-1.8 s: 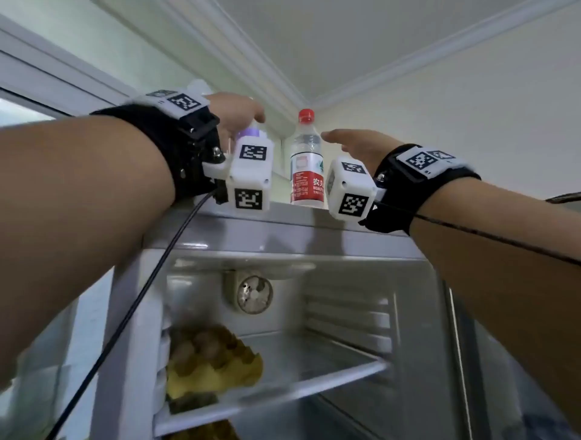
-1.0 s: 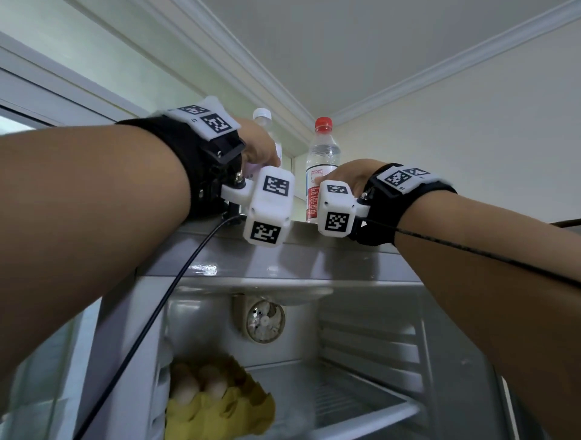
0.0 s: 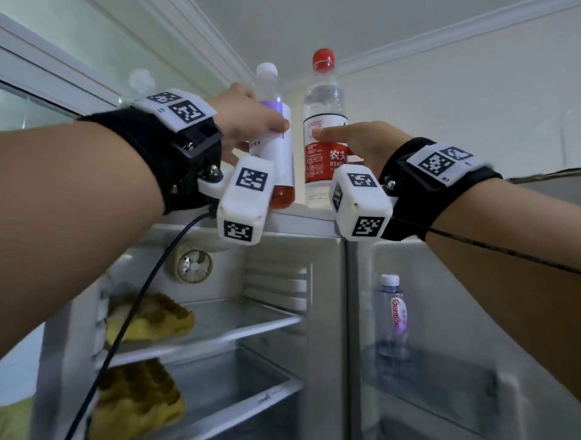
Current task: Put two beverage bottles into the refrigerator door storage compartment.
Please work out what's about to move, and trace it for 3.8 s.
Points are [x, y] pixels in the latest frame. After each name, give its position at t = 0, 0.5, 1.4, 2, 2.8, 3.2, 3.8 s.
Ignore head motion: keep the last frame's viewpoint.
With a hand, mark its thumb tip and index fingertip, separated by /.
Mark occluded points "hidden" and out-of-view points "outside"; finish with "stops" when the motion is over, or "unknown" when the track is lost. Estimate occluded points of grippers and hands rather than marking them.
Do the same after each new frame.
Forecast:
red-capped water bottle: [325, 132] [468, 211] [550, 309] [568, 373] outside outside outside
purple-labeled bottle with white cap: [273, 138] [384, 221] [428, 324] [433, 329] stops
left hand: [288, 123]/[256, 107] [407, 208]/[367, 198] [448, 325]/[405, 292] [464, 309]/[431, 288] outside/[557, 389] outside/[557, 406] outside/[519, 362]
right hand: [312, 138]/[321, 146] [440, 218]/[449, 207] [524, 319]/[544, 288] [546, 382]/[563, 354] outside outside outside

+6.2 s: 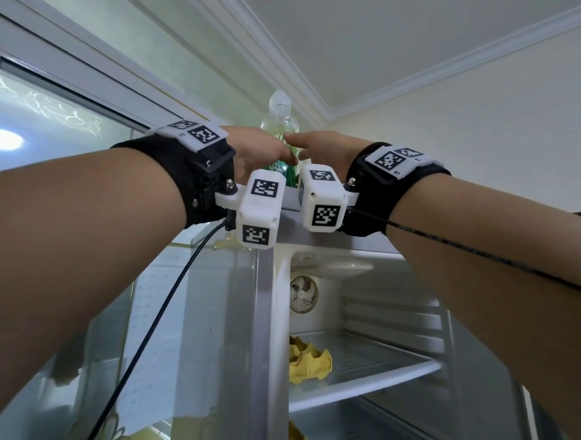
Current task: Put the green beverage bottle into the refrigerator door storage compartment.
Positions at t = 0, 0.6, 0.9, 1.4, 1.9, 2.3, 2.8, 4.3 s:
green beverage bottle: [281, 145] [319, 102] [384, 60] outside outside outside hidden hidden
left hand: [297, 164]/[280, 161] [333, 149]/[316, 142] [390, 108]/[365, 78] outside outside unknown
right hand: [288, 140]/[295, 156] [291, 116]/[301, 133] [362, 78]/[368, 82] outside outside outside unknown

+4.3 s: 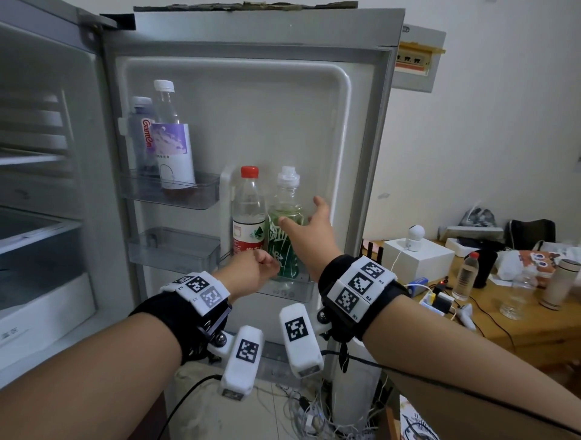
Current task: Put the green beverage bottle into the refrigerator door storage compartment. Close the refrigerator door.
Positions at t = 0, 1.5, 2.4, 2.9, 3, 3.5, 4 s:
refrigerator door: [254, 204] [73, 289] outside outside outside outside outside
left hand: [279, 261]/[279, 272] outside unknown

